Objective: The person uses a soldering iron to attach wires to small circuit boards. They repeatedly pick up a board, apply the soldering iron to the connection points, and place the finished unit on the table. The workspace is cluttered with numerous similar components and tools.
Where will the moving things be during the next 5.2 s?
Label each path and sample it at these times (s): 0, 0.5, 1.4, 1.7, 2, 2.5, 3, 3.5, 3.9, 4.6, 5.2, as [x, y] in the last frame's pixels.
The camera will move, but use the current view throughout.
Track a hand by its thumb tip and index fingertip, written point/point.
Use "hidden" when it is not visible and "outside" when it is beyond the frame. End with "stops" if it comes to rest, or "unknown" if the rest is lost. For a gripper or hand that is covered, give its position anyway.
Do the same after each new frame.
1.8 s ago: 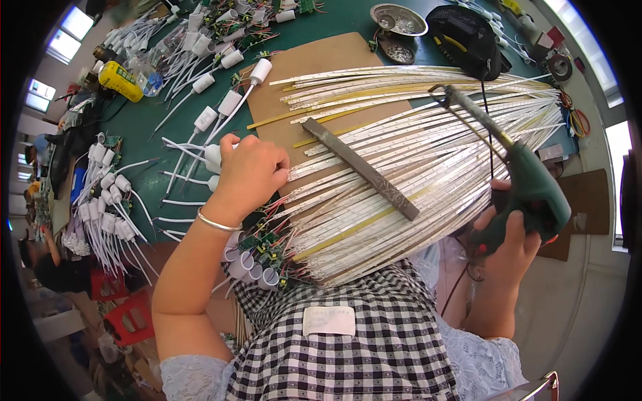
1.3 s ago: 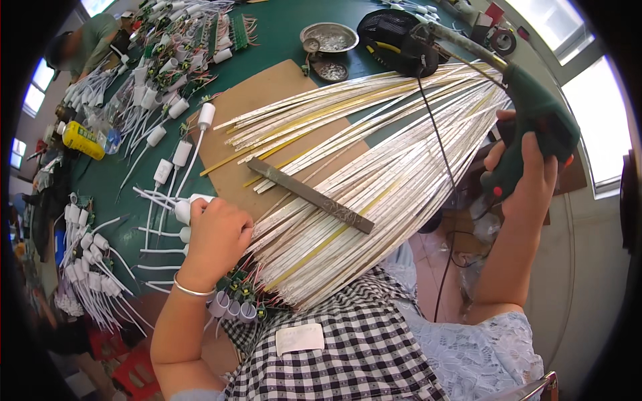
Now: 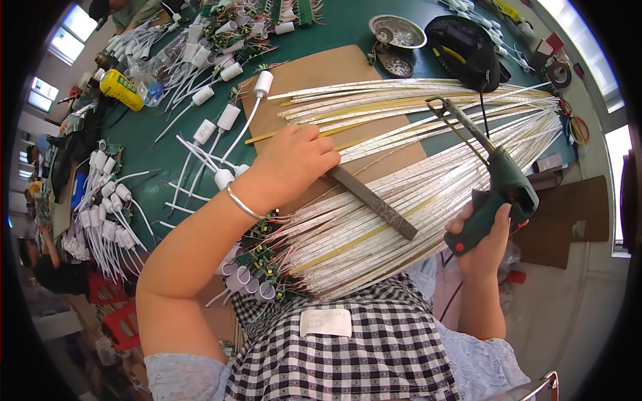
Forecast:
green soldering gun: [507, 182] [524, 185] [474, 172] [477, 172] [482, 166] [478, 165] [469, 166] [463, 167] [453, 201] [429, 234] [417, 249]
flat gray metal bar: [369, 198] [402, 169] [379, 149] stops
white cap with cable and circuit board: [264, 83] [264, 83] [264, 83] [264, 83] [264, 83] [227, 116] [226, 114] [227, 117] hidden hidden [241, 191]
white cap with cable and circuit board: [229, 116] [229, 116] [229, 116] [229, 116] [229, 116] [213, 113] stops
white cap with cable and circuit board: [205, 131] [205, 131] [205, 131] [205, 131] [199, 125] [192, 117] stops
white cap with cable and circuit board: [225, 179] [225, 179] [247, 182] [230, 210] [226, 200] stops
left hand: [316, 171]/[332, 159] [360, 141]/[369, 130] [252, 202]/[245, 172] [243, 214]/[234, 205] [235, 132]/[222, 117] [176, 147]/[180, 140] [242, 130]/[246, 115] [254, 121]/[251, 117] [301, 191]/[297, 187] stops
right hand: [507, 202]/[479, 195] [525, 207]/[495, 194] [479, 198]/[446, 191] [482, 197]/[448, 192] [485, 190]/[450, 187] [481, 190]/[450, 187] [474, 192]/[441, 192] [466, 193]/[434, 194] [453, 227]/[422, 216] [415, 263]/[401, 240] [397, 282]/[397, 246]

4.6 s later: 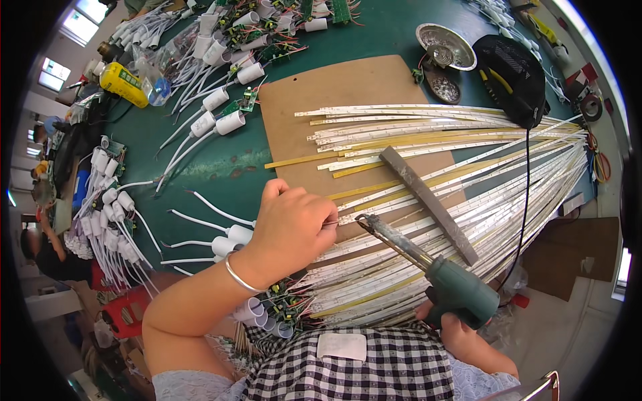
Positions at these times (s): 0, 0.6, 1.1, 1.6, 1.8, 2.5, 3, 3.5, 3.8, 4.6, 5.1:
green soldering gun: [457, 288] [440, 294] [438, 293] [437, 291] [436, 291] [446, 289] stops
right hand: [440, 318]/[427, 288] [415, 324]/[421, 289] [413, 320]/[419, 291] [412, 321]/[420, 288] [411, 322]/[420, 287] [423, 317]/[422, 300] [421, 316]/[422, 302] [422, 317]/[421, 300] [426, 315]/[424, 295] [418, 321]/[416, 301] [418, 319]/[418, 298]

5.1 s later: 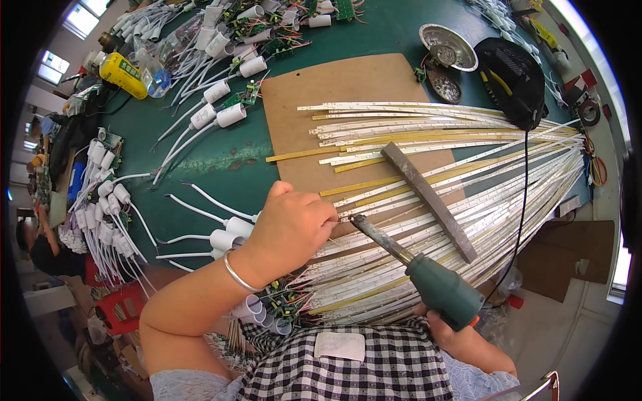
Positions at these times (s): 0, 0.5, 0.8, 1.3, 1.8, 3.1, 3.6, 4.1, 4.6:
left hand: [329, 224]/[329, 224] [326, 229]/[327, 227] [325, 230]/[324, 228] [329, 225]/[328, 225] [329, 228]/[328, 224] [327, 227]/[326, 224] [315, 244]/[320, 239] [330, 228]/[327, 225] [330, 226]/[328, 226]
right hand: [417, 317]/[416, 295] [420, 315]/[420, 295] [420, 317]/[419, 298] [420, 319]/[419, 297] [414, 318]/[417, 287] [432, 309]/[431, 279] [428, 310]/[425, 296] [427, 310]/[426, 294] [418, 319]/[425, 285]

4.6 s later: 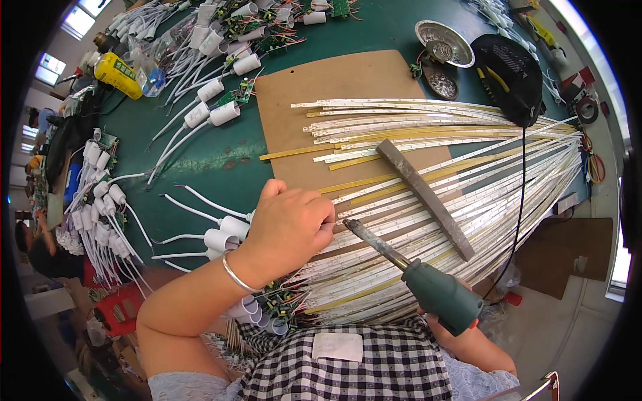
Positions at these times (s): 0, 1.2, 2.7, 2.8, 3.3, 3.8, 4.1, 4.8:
green soldering gun: [438, 294] [468, 283] [474, 264] [472, 267] [471, 267] [464, 272] [455, 279] [431, 279]
white cap with cable and circuit board: [252, 217] [250, 217] [267, 222] [267, 222] hidden hidden hidden hidden
white cap with cable and circuit board: [225, 113] [225, 113] [219, 111] [235, 145] [263, 188] stops
left hand: [325, 224]/[323, 225] [323, 223]/[321, 223] [244, 110]/[248, 92] [265, 139]/[274, 126] [323, 213]/[319, 207] [322, 225]/[327, 220] stops
right hand: [415, 318]/[423, 283] [448, 316]/[441, 270] [461, 295]/[453, 255] [460, 298]/[452, 256] [457, 301]/[450, 255] [452, 304]/[444, 261] [439, 310]/[434, 269] [411, 311]/[423, 270]

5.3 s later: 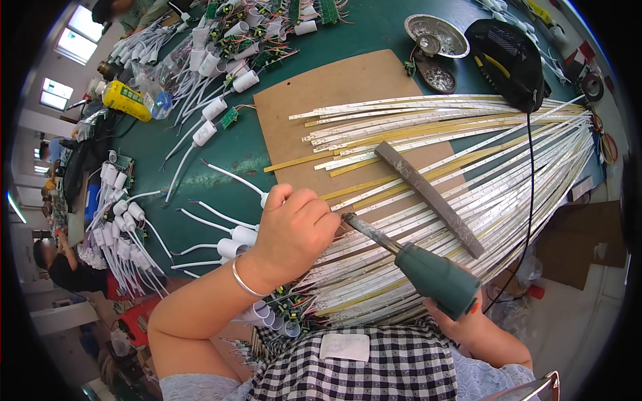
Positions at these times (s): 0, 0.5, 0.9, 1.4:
green soldering gun: [434, 278] [438, 279] [444, 280] [453, 275]
right hand: [417, 308]/[423, 273] [419, 314]/[425, 274] [421, 312]/[426, 280] [433, 307]/[435, 282]

